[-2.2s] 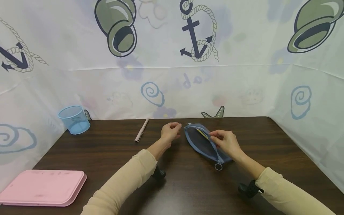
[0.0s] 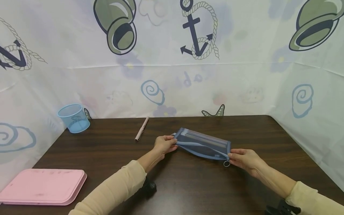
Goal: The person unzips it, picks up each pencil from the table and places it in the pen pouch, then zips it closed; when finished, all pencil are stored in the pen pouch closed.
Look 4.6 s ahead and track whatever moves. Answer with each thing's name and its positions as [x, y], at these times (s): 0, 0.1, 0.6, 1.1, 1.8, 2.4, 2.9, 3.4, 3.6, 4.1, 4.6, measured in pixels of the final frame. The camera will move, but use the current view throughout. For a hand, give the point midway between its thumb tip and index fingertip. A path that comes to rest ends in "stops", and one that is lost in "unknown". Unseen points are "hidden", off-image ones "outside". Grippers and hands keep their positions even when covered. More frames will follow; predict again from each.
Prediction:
left hand: [172, 139] [172, 139] [168, 136] [200, 153] [221, 167] [219, 161] [202, 153] [179, 146] [171, 145] [165, 145] [165, 150]

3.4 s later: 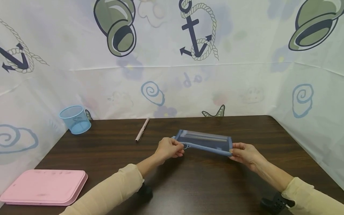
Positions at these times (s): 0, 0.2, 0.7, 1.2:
left hand: [179, 147] [171, 145] [165, 146] [165, 150]

